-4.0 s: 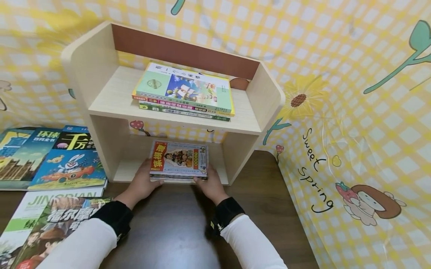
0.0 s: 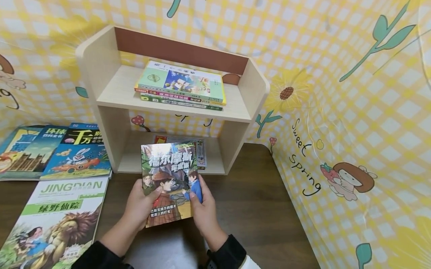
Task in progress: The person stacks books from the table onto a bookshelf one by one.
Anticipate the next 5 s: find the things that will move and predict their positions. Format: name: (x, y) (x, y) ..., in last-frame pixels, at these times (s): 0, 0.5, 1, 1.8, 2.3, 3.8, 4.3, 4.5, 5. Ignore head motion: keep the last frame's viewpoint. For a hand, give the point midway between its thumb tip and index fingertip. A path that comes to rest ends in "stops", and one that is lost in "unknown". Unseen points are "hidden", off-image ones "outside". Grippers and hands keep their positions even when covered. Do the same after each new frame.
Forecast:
Sherlock Holmes cartoon book: (171, 182) (172, 188) (178, 199) (183, 208) (185, 215) (173, 182) (173, 177) (173, 168) (177, 135)
left hand: (151, 183) (151, 185) (136, 182) (147, 193) (154, 205) (140, 186) (137, 183) (135, 174) (141, 139)
right hand: (189, 182) (190, 182) (196, 188) (201, 188) (200, 196) (206, 184) (205, 187) (206, 178) (211, 147)

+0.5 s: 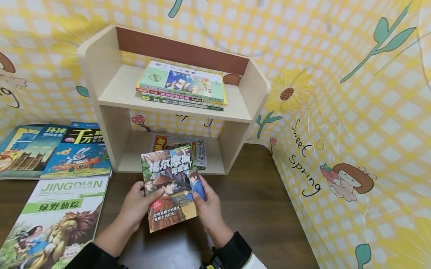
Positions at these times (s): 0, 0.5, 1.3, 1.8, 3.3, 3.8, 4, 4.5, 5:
Sherlock Holmes cartoon book: (172, 188) (178, 199) (183, 208) (185, 215) (174, 182) (174, 177) (174, 168) (178, 135) (183, 107)
left hand: (151, 185) (136, 181) (147, 193) (155, 205) (140, 186) (138, 182) (136, 174) (142, 138) (148, 108)
right hand: (190, 182) (197, 188) (201, 188) (201, 195) (207, 184) (205, 187) (206, 178) (212, 147) (214, 120)

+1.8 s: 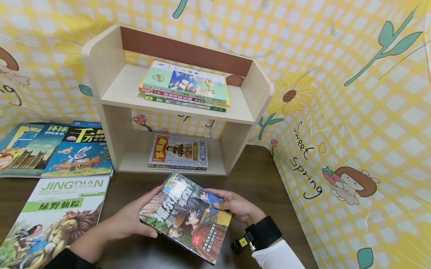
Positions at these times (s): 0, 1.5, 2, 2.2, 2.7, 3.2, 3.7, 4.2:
Sherlock Holmes cartoon book: (187, 216) (175, 183) (176, 177) (177, 168) (181, 135) (186, 108) (186, 98) (186, 92)
left hand: (156, 205) (142, 186) (140, 182) (138, 174) (145, 138) (151, 108) (151, 98) (152, 91)
right hand: (202, 197) (209, 185) (207, 188) (209, 179) (215, 148) (217, 121) (214, 110) (212, 102)

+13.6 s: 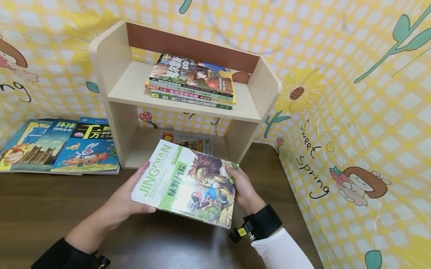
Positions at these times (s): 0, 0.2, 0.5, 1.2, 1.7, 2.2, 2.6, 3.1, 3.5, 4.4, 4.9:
white and green JINGDIAN book with lion: (187, 182) (185, 175) (182, 167) (180, 166) (180, 169) (181, 169) (184, 163) (185, 155) (186, 150) (187, 147) (187, 146)
left hand: (147, 182) (147, 179) (145, 174) (146, 172) (147, 172) (154, 173) (158, 169) (161, 162) (162, 158) (162, 154) (162, 152)
right hand: (218, 164) (217, 163) (214, 165) (205, 173) (203, 176) (203, 177) (203, 174) (203, 165) (203, 161) (204, 157) (204, 156)

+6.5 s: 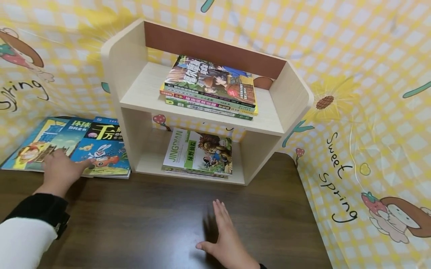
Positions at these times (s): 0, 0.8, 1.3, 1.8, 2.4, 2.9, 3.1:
blue book with rabbit in carrot car: (102, 148) (102, 149) (91, 165) (80, 183) (63, 213) (141, 223) (169, 211)
left hand: (73, 156) (93, 139) unknown
right hand: (199, 219) (199, 232) (198, 236) (194, 238) (191, 236) (201, 210) (208, 207)

